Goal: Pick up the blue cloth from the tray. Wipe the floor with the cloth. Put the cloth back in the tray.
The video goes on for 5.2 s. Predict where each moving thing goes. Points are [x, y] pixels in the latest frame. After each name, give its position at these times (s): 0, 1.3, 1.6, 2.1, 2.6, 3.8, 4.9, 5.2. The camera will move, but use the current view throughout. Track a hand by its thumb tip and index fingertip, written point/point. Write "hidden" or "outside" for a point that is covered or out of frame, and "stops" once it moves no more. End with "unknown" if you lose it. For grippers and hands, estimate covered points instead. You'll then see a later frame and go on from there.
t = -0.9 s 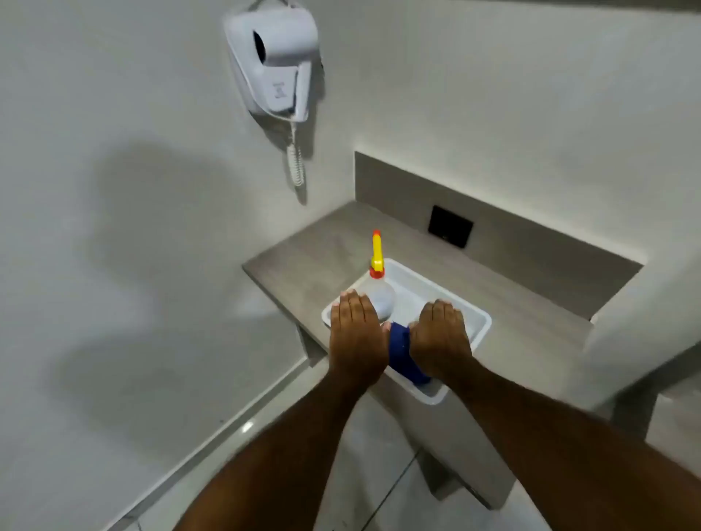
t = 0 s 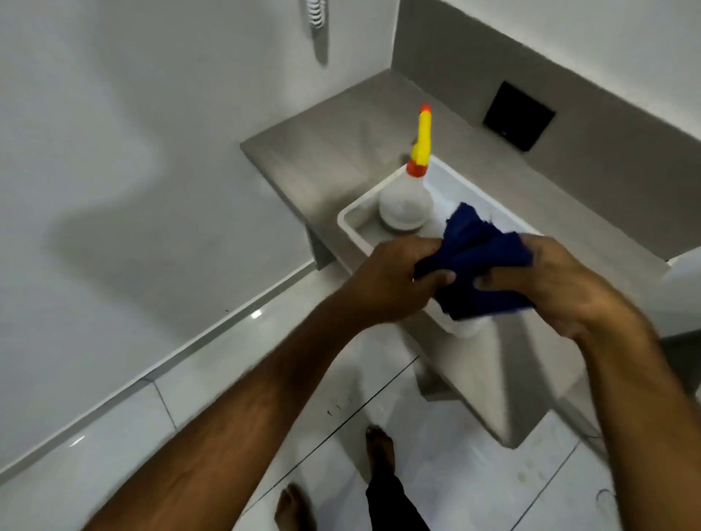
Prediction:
blue cloth: [478, 263] [339, 404] [315, 412] [307, 419] [301, 387] [297, 449] [229, 443] [330, 374]
left hand: [451, 273]/[452, 266] [293, 441]/[276, 405] [293, 442]/[276, 404] [294, 441]/[275, 404] [294, 440]/[273, 404] [278, 429]/[258, 405] [222, 463]/[237, 388] [322, 357]/[317, 323]
right hand: [476, 286]/[472, 255] [336, 423]/[337, 404] [320, 428]/[307, 416] [311, 435]/[297, 424] [300, 404]/[293, 390] [301, 461]/[298, 445] [242, 468]/[269, 437] [356, 381]/[367, 354]

